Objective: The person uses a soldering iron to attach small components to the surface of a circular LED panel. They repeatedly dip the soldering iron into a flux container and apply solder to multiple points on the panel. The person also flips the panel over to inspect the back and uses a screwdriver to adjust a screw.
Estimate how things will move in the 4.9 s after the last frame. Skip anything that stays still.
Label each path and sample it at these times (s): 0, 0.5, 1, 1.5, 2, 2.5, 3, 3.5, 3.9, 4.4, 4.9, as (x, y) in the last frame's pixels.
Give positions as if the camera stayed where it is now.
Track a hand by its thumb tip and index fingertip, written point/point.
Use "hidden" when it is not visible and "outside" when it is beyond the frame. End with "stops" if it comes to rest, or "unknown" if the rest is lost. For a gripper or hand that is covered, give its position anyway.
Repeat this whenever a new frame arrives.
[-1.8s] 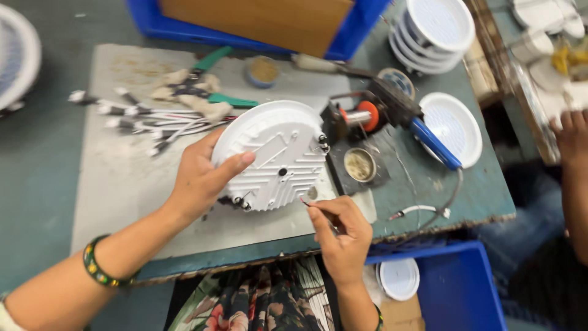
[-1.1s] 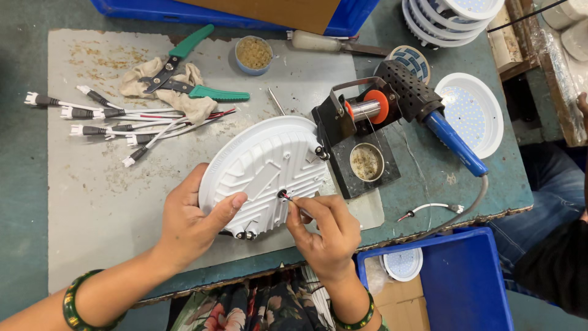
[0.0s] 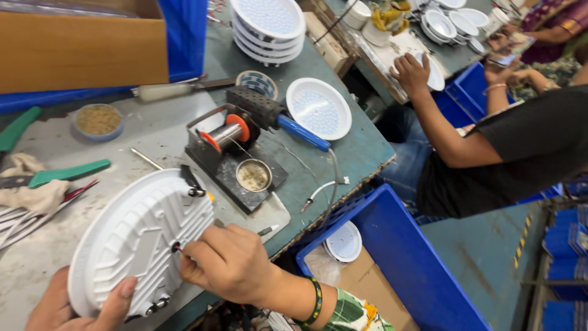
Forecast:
round white LED panel: (142, 244) (115, 239) (116, 234) (112, 234) (126, 241) (141, 245) (180, 262) (207, 272) (221, 269) (225, 264) (230, 262)
short white connector cable: (180, 248) (176, 248) (172, 251) (191, 253) hidden hidden hidden hidden hidden hidden hidden
left hand: (130, 284)/(104, 261) (125, 273)/(104, 250) (123, 277)/(109, 254) (121, 278)/(112, 257) (120, 278)/(114, 259) (119, 286)/(122, 266) (159, 323)/(170, 309) outside/(190, 327) outside outside outside
right hand: (185, 252)/(193, 251) (179, 254)/(189, 250) (172, 256)/(187, 258) (171, 254)/(184, 253) (171, 258)/(193, 260) (181, 264)/(182, 259) (209, 266)/(205, 234) (227, 278)/(223, 254) (247, 264)/(239, 245) (255, 273)/(254, 245) (242, 263)/(240, 240)

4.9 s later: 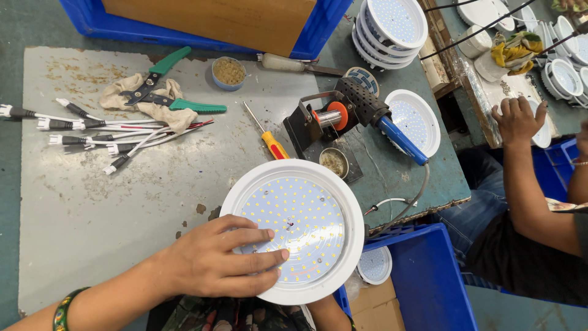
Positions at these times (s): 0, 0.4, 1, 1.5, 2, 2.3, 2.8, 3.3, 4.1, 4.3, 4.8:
round white LED panel: (292, 231) (294, 237) (313, 241) (270, 220) (255, 218) (262, 217) (226, 207) (217, 203) stops
beige cloth rag: (149, 101) (149, 101) (149, 101) (149, 101) (149, 101) (149, 101) (149, 101) (149, 101) (209, 172) (208, 173) (191, 153)
green-handled wire stripper: (163, 88) (163, 88) (163, 88) (163, 88) (163, 88) (163, 88) (163, 88) (163, 88) (186, 120) stops
left hand: (262, 280)/(269, 271) (262, 280)/(267, 274) (272, 277)/(285, 272) (219, 262)/(239, 249) (203, 245)/(222, 240) (210, 254)/(226, 249) (162, 205)/(178, 216) (154, 121)/(144, 89) (214, 205)/(215, 191) (222, 206)/(221, 187) (189, 170)/(207, 151)
right hand: (294, 238)/(296, 217) (294, 240)/(297, 219) (292, 240)/(294, 220) (292, 235)/(286, 216) (299, 225)/(273, 214) (294, 227)/(276, 209) (271, 277)/(262, 245) (306, 237)/(297, 252) (239, 260)/(251, 228) (241, 261)/(249, 231) (241, 260)/(250, 233)

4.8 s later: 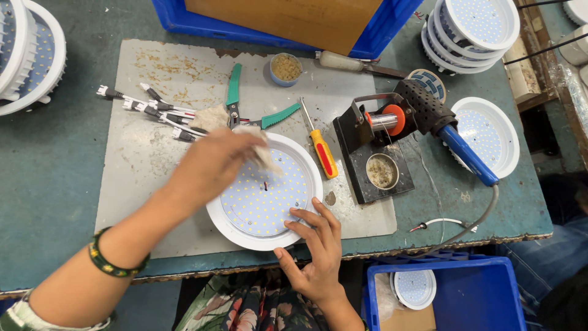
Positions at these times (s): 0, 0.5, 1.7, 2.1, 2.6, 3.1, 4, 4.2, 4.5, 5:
beige cloth rag: (246, 143) (196, 104) stops
blue-handled soldering iron: (462, 150) (462, 150) (462, 150) (462, 150) (462, 150) (462, 150) (495, 179) (520, 224) (437, 236) (372, 228)
left hand: (243, 157)/(260, 142) (244, 162)/(244, 146) (251, 194)/(250, 186) (266, 189)/(267, 181) (261, 196)/(263, 185) (256, 201)/(259, 191) (258, 201)/(259, 192) (260, 201)/(260, 191) stops
right hand: (276, 248)/(288, 224) (300, 225)/(300, 211) (288, 194)/(278, 182) (298, 192)/(310, 164) (300, 208)/(320, 175) (313, 211)/(327, 183) (488, 166)/(502, 171) (540, 258)/(523, 242) (463, 235)/(451, 227) (403, 262)/(413, 238)

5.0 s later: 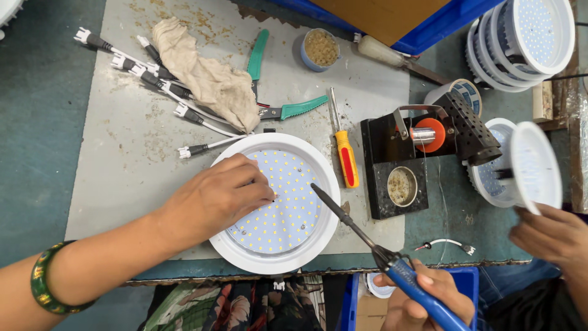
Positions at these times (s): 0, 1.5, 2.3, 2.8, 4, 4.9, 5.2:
blue-handled soldering iron: (395, 268) (362, 260) (348, 265) (378, 264) (372, 250) (370, 244) (368, 244)
left hand: (266, 208)/(267, 198) (258, 202)/(265, 195) (252, 200)/(265, 193) (256, 201)/(264, 196) (257, 200)/(263, 194) (262, 203)/(262, 192) (262, 203)/(262, 192)
right hand: (417, 307)/(430, 280) (374, 280)/(384, 249) (356, 289)/(370, 254) (394, 288)/(405, 253) (391, 263)/(393, 237) (393, 254)/(393, 232) (390, 257)/(391, 232)

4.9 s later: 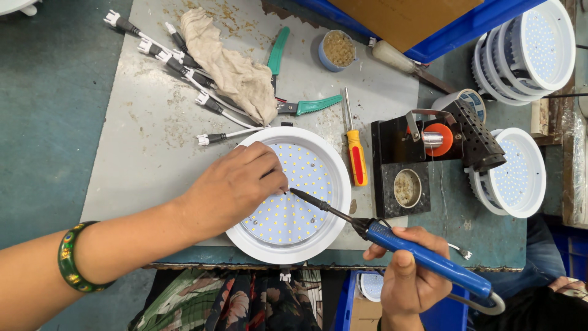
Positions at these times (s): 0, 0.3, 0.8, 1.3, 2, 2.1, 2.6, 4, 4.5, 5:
round white LED panel: (287, 195) (287, 195) (287, 195) (287, 195) (287, 195) (287, 195) (287, 195) (287, 195) (277, 185) (301, 191)
short white connector cable: (285, 273) (285, 273) (285, 273) (285, 273) (285, 273) (285, 273) (285, 273) (285, 273) (290, 275) (391, 195)
blue-handled soldering iron: (388, 240) (386, 240) (376, 253) (386, 254) (381, 251) (376, 253) (369, 255) (427, 253) (420, 259) (422, 268)
left hand: (277, 196)/(278, 185) (277, 196)/(277, 185) (275, 195)/(277, 188) (276, 196)/(276, 187) (276, 196)/(277, 187) (276, 196)/(277, 187) (276, 196)/(278, 187) (285, 197)/(290, 178) (326, 168)/(337, 151) (253, 179)/(251, 154)
right hand: (404, 253)/(403, 231) (401, 255)/(401, 232) (382, 274)/(391, 245) (396, 278)/(405, 250) (387, 270)/(396, 243) (382, 272)/(392, 245) (372, 276)/(387, 248) (455, 264)/(434, 253) (442, 272)/(425, 266) (445, 278)/(426, 276)

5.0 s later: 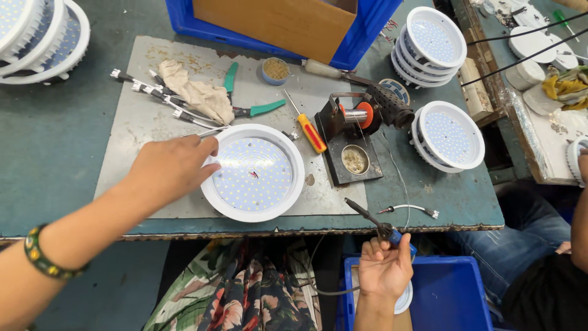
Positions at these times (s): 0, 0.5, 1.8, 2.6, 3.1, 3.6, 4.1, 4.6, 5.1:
round white LED panel: (252, 173) (235, 171) stops
short white connector cable: (289, 137) (249, 123) stops
blue-handled soldering iron: (388, 233) (387, 230) (382, 223) (388, 221) (381, 214) (369, 203) (368, 200) (354, 203) (373, 218)
left hand: (212, 169)/(208, 151) (238, 180)/(236, 172) (244, 192)/(243, 182) (240, 177)/(242, 169) (233, 182)/(228, 174) (238, 187)/(236, 179) (244, 189)/(245, 180) (243, 195)/(243, 184) (238, 189)/(238, 179)
right hand: (410, 237)/(392, 238) (412, 234)/(392, 232) (408, 228)/(386, 225) (412, 226)/(391, 226) (404, 220)/(384, 218) (393, 206)/(371, 203) (391, 206)/(370, 206) (380, 208)/(358, 208) (399, 223)/(377, 220)

